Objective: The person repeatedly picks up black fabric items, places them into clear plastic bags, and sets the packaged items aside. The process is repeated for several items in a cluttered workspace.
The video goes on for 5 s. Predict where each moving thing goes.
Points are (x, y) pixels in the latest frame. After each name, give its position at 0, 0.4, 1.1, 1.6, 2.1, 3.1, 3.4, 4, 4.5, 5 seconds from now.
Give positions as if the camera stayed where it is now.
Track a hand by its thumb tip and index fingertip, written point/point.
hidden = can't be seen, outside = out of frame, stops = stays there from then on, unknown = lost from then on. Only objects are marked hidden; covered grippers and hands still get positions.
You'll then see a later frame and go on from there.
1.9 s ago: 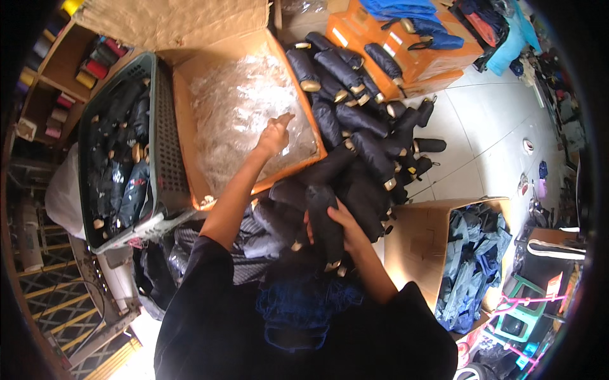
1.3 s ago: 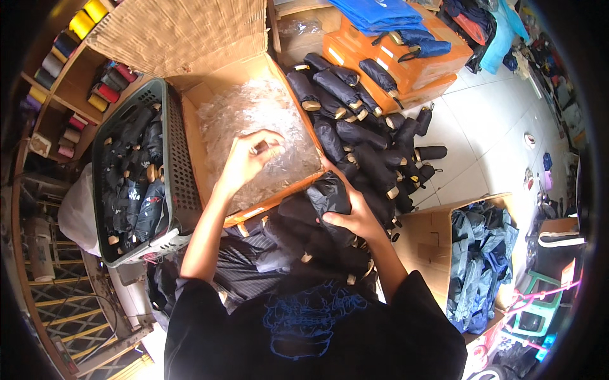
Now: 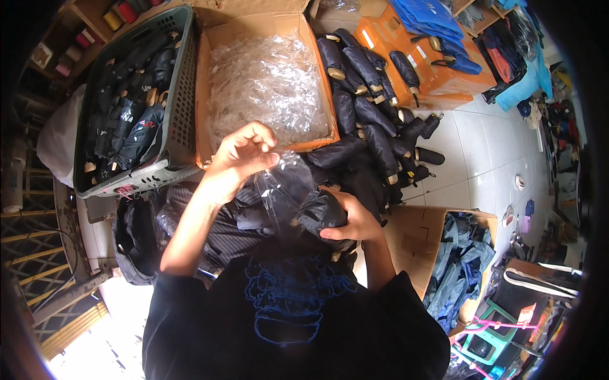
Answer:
folded black umbrella in sleeve: (322, 214) (318, 212) (333, 211) (307, 218) (311, 194) (312, 204) (310, 207) (306, 220) (298, 221) (295, 225)
clear plastic bag: (284, 193) (284, 201) (271, 215) (257, 190) (273, 182) (269, 166) (262, 166) (278, 175) (268, 178) (257, 184)
left hand: (278, 161)/(271, 148) (302, 175)/(304, 161) (281, 174)/(279, 179) (229, 145)/(225, 138) (275, 214)/(270, 193) (278, 201)/(270, 189) (277, 202)/(271, 194) (275, 191)/(272, 187) (275, 203)/(274, 198) (268, 216)/(268, 212)
right hand: (322, 238)/(309, 197) (316, 235)/(310, 189) (340, 226)/(312, 202) (311, 219)/(281, 204) (311, 174)/(290, 172) (311, 193)/(293, 186) (307, 196)/(293, 191) (300, 208)/(286, 207) (288, 222)/(288, 199) (287, 219)/(288, 200)

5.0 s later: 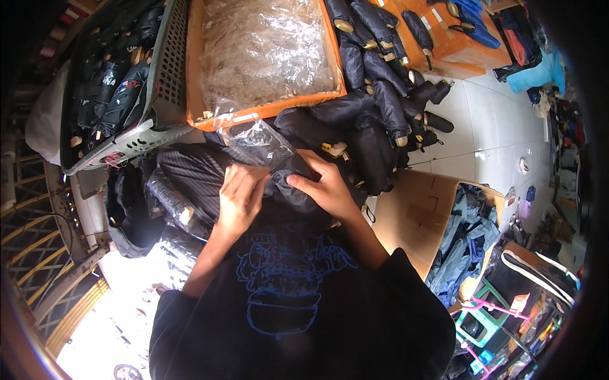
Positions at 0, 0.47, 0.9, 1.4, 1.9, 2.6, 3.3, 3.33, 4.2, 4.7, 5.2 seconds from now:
folded black umbrella in sleeve: (296, 186) (293, 199) (297, 203) (288, 186) (275, 151) (273, 115) (262, 144) (254, 146) (144, 179) stops
clear plastic bag: (253, 141) (251, 141) (278, 150) (257, 131) (259, 131) (274, 122) (262, 147) (254, 149) (144, 181) stops
left hand: (265, 177)/(265, 172) (277, 184)/(276, 180) (277, 197)/(272, 187) (287, 170)/(291, 164) (265, 136)/(274, 122) (294, 156)/(290, 141) (271, 178)/(263, 161) (262, 178)/(255, 163) (101, 208)/(89, 197) (65, 257)/(12, 217) (107, 203)/(32, 150)
right hand: (287, 180)/(288, 158) (295, 180)/(291, 165) (295, 220)/(300, 183) (292, 218)/(302, 185) (285, 199)/(283, 162) (296, 194)/(292, 148) (264, 152)/(263, 133) (259, 160)/(256, 139) (261, 167)/(251, 158) (289, 156)/(282, 146) (345, 147)/(338, 136)

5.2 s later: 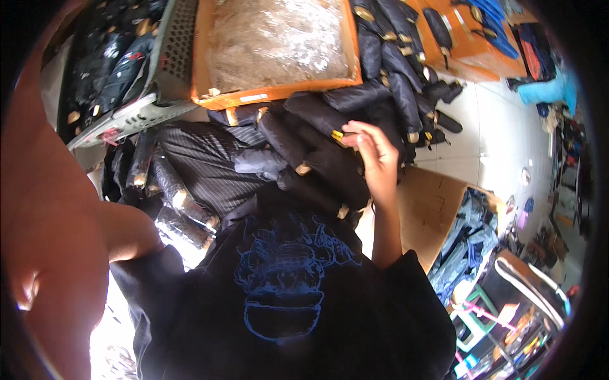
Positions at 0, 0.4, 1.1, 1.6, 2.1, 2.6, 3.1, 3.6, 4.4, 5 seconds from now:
folded black umbrella in sleeve: (259, 161) hidden hidden hidden hidden hidden (257, 168) (265, 167) (276, 154) (287, 152)
right hand: (358, 136)/(352, 124) (392, 171)/(402, 164) (368, 182)/(378, 176) (380, 178)/(389, 166) (402, 136)/(409, 123) (289, 168)/(295, 142) (307, 171)/(310, 142) (322, 127)/(282, 142) (315, 170)/(314, 130) (306, 132)/(280, 143)

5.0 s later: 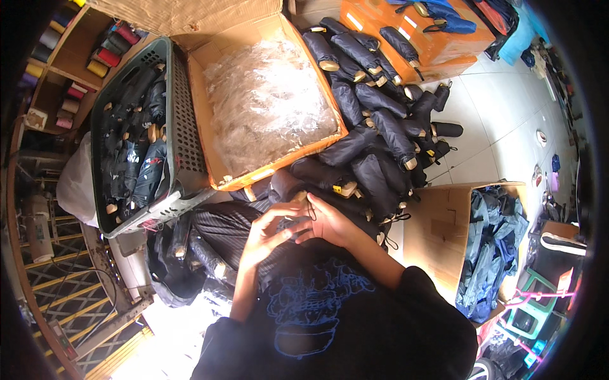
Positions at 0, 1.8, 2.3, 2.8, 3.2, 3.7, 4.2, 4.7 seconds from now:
folded black umbrella in sleeve: (297, 217) (275, 223) (277, 222) (279, 221) (277, 226) (285, 208) (328, 174) (331, 176)
left hand: (292, 231)/(295, 213) (280, 200)/(287, 201) (285, 199)/(290, 199) (285, 199)/(290, 198) (275, 198)/(294, 201) (268, 188)/(294, 180) (379, 294)/(383, 295) (368, 303)/(369, 301)

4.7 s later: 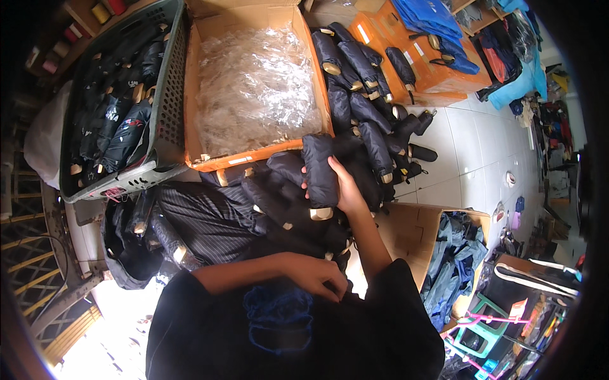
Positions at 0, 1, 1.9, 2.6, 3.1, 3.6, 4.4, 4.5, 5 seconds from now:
folded black umbrella in sleeve: (320, 175) (307, 185) (268, 190) stops
clear plastic bag: hidden (263, 92) (274, 147) (301, 147) (301, 138) (253, 174) (244, 172) (252, 167) (264, 153)
left hand: (335, 304)/(335, 303) (273, 103)/(265, 100) (274, 104)/(268, 101) (281, 174)/(282, 172) (218, 142)/(225, 147) (186, 135)/(243, 145) (219, 155)/(226, 154) (226, 163)/(229, 152) (245, 200)/(247, 198)
right hand: (333, 156)/(311, 159) (307, 197)/(313, 176) (290, 118)/(287, 129) (338, 103)/(328, 108) (372, 115)/(359, 112) (297, 204)/(288, 200) (255, 174)/(254, 171) (262, 169)/(262, 170) (274, 152)/(274, 156)

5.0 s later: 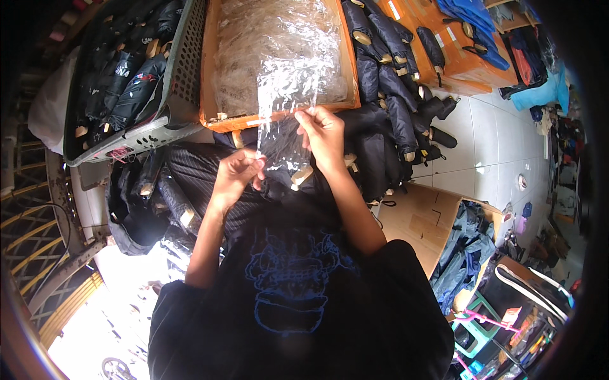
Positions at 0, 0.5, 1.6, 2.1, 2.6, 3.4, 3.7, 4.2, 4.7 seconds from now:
folded black umbrella in sleeve: (288, 147) (284, 152) (348, 163) (356, 165) (351, 176) (331, 179) (336, 184) stops
clear plastic bag: (286, 114) (223, 126) (307, 131) (308, 115) (307, 123) (307, 128) (313, 129) (305, 132) (296, 133)
left hand: (262, 163)/(265, 161) (222, 140)/(227, 135) (310, 164)/(312, 150) (323, 165)/(321, 156) (312, 156)/(313, 145) (296, 144)/(298, 136) (303, 151)/(307, 142) (296, 151)/(299, 144) (287, 157)/(296, 154)
right hand: (298, 114)/(297, 119) (272, 144)/(291, 128) (345, 171)/(332, 152) (354, 172)/(339, 153) (350, 189)/(332, 170) (329, 199)/(326, 164) (334, 193)/(325, 165) (343, 213)/(320, 164) (338, 207)/(318, 162)

